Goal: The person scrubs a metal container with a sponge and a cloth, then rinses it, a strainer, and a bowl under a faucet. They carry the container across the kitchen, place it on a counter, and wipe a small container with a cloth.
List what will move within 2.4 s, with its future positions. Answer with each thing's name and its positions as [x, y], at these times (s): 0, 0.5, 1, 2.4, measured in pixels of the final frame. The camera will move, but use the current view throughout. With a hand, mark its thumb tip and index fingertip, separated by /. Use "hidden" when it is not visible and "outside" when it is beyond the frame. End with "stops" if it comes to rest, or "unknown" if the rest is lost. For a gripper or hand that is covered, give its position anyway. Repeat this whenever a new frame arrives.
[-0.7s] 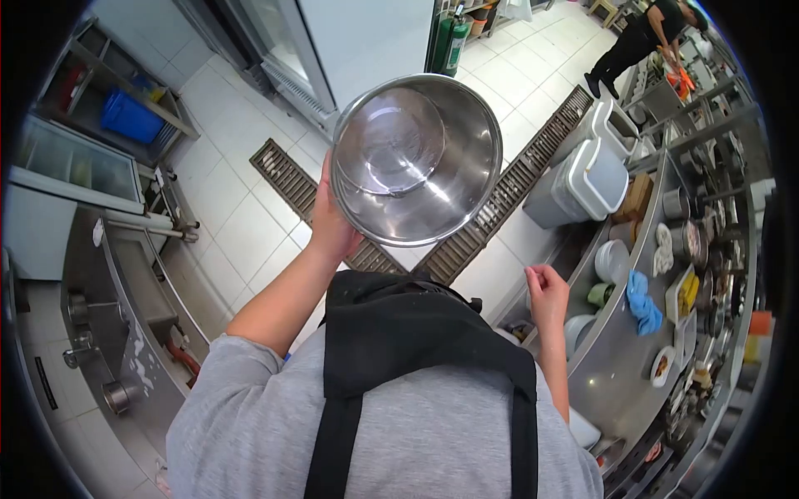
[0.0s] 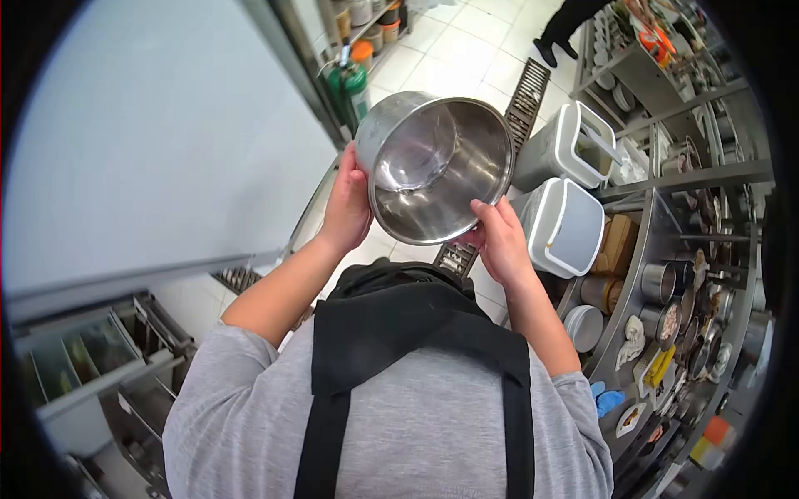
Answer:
round stainless steel container: [434, 168] [625, 77] [636, 64] outside
left hand: [356, 163]/[374, 134] [566, 40]/[577, 9] outside outside
right hand: [476, 197]/[463, 182] [631, 68]/[610, 49] [630, 54]/[623, 50] outside

